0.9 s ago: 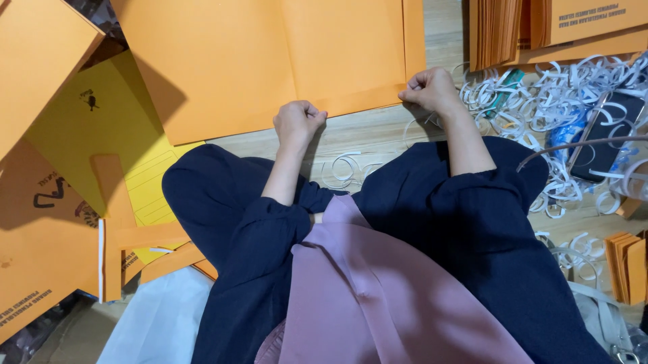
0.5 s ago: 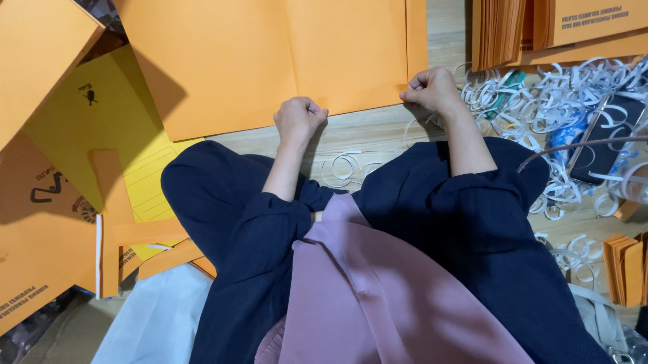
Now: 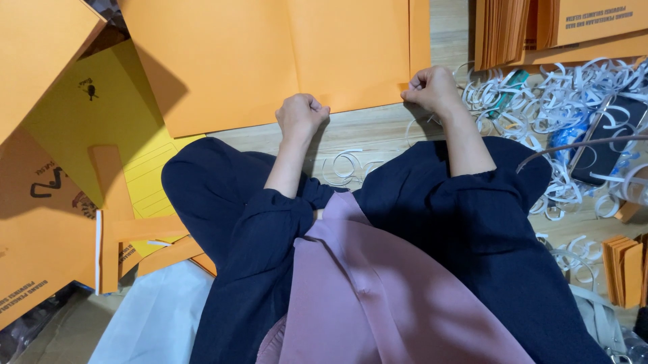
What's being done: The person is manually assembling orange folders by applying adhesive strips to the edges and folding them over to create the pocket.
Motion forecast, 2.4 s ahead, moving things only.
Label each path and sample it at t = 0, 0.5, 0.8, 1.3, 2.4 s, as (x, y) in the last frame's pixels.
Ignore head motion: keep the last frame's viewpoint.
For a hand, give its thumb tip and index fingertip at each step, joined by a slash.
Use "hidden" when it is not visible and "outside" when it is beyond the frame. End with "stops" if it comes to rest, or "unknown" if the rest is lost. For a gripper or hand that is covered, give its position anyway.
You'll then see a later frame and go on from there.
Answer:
left hand: (326, 112)/(320, 113) (323, 112)/(316, 116) (321, 112)/(315, 114) (321, 112)/(315, 115) (333, 123)/(329, 107)
right hand: (404, 98)/(412, 95) (404, 98)/(413, 93) (403, 98)/(414, 93) (405, 99)/(415, 92) (398, 113)/(407, 91)

